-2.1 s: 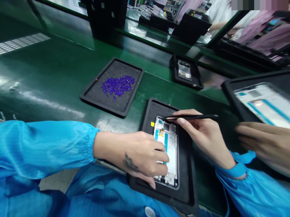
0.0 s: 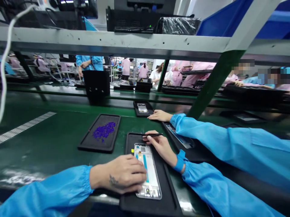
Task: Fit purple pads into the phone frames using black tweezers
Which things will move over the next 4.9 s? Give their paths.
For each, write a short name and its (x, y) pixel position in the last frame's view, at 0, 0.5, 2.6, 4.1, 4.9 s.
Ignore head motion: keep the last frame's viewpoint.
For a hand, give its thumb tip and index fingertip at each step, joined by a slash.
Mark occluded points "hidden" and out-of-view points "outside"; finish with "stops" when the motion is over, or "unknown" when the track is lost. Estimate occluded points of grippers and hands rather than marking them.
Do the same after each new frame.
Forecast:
black tweezers: (153, 135) (150, 135) (151, 145) (157, 130) (162, 168)
phone frame with blue strips: (147, 170) (143, 173) (143, 173) (143, 173) (134, 107)
black foam tray: (148, 174) (148, 174) (148, 174) (146, 172) (133, 108)
left hand: (140, 190)/(143, 182) (143, 116)/(144, 110) (141, 197)/(144, 201) (139, 205)/(133, 206) (134, 116)/(133, 113)
right hand: (146, 136)/(144, 134) (147, 135)/(146, 134) (147, 143)/(144, 143) (150, 131)/(149, 130) (155, 170)/(150, 163)

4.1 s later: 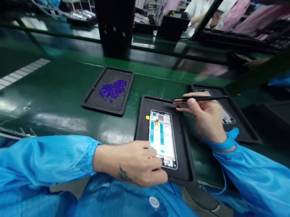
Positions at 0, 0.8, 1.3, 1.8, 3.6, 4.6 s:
black tweezers: (199, 98) (198, 149) (185, 165) (214, 192) (190, 108) (189, 108)
phone frame with blue strips: (162, 139) (171, 58) (133, 41) stops
black foam tray: (163, 140) (172, 60) (133, 43) stops
phone frame with blue strips: (223, 113) (223, 113) (238, 112) (229, 113) hidden (161, 131)
black foam tray: (227, 116) (227, 116) (245, 121) (235, 121) hidden (165, 138)
left hand: (156, 173)/(150, 171) (156, 75)/(156, 70) (205, 118)/(204, 111) (207, 139)/(208, 132) unknown
right hand: (187, 98)/(184, 96) (187, 149)/(180, 140) (185, 179)/(173, 166) (192, 180)/(185, 169) (180, 107)/(175, 105) (177, 106)/(174, 104)

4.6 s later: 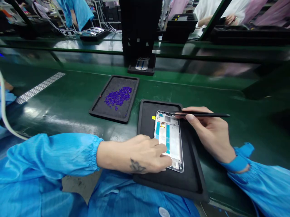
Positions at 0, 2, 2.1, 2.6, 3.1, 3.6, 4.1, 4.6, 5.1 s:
phone frame with blue strips: (169, 140) (170, 148) stops
left hand: (163, 164)/(157, 158) (114, 98)/(112, 101) (113, 99)/(111, 102) (111, 100)/(109, 104) (113, 95)/(113, 98) (138, 102)/(140, 103) (162, 118)/(166, 121) (160, 119)/(163, 122) (160, 118)/(163, 120)
right hand: (185, 112)/(182, 110) (189, 112)/(183, 108) (189, 112)/(184, 108) (190, 112)/(184, 109) (190, 112)/(184, 109) (192, 111)/(186, 109) stops

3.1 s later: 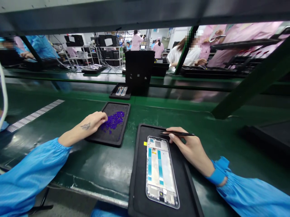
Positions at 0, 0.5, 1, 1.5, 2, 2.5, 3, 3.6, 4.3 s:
black tweezers: (178, 133) (179, 132) (180, 132) (180, 133) (180, 134) (180, 134) (178, 131) (165, 129) (163, 129)
left hand: (106, 120)/(106, 122) (128, 125)/(130, 127) (149, 140)/(152, 142) (148, 140)/(150, 143) (147, 139)/(150, 141) (148, 141)/(151, 140) (147, 140)/(150, 140) (143, 140)/(145, 139) (144, 140)/(146, 139)
right hand: (170, 133)/(166, 130) (172, 131)/(168, 130) (172, 132)/(168, 130) (171, 133)/(168, 130) (171, 133)/(168, 130) (171, 132)/(168, 130) (168, 130)/(167, 128) (156, 132)/(155, 130) (155, 132)/(155, 131)

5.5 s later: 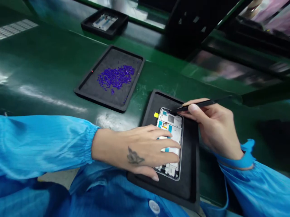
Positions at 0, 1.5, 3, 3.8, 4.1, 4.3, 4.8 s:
black tweezers: (202, 104) (203, 101) (199, 112) (202, 109) stops
phone frame with blue strips: (169, 143) (171, 142) (179, 145) stops
left hand: (161, 180)/(173, 161) (166, 174)/(176, 163) (177, 181)/(173, 150) (183, 179)/(175, 150) (183, 178)/(175, 151) (182, 179)/(175, 151) (180, 183)/(174, 152)
right hand: (187, 104)/(186, 105) (191, 100)/(188, 103) (182, 110)/(179, 108) (185, 108)/(182, 106) stops

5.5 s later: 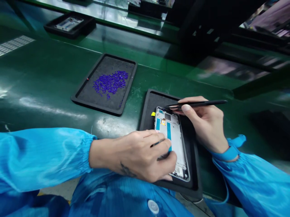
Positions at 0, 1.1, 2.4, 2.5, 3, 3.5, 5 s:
black tweezers: (197, 104) (200, 103) (211, 101) (211, 100) (211, 101) (216, 99) (202, 138)
phone frame with blue strips: (172, 143) (165, 139) (165, 139) (165, 139) (165, 139) (165, 139) (172, 50)
black foam tray: (169, 143) (169, 143) (169, 145) (170, 145) (170, 145) (169, 141) (170, 54)
left hand: (173, 177)/(171, 152) (168, 171)/(159, 170) (169, 193)/(151, 177) (169, 193)/(150, 177) (170, 193)/(150, 178) (155, 188)/(146, 180) (161, 67)/(163, 61)
right hand: (180, 105)/(178, 103) (187, 101)/(184, 99) (201, 101)/(194, 99) (201, 101)/(194, 99) (201, 101)/(193, 99) (198, 99)/(193, 96) (190, 136)/(187, 130)

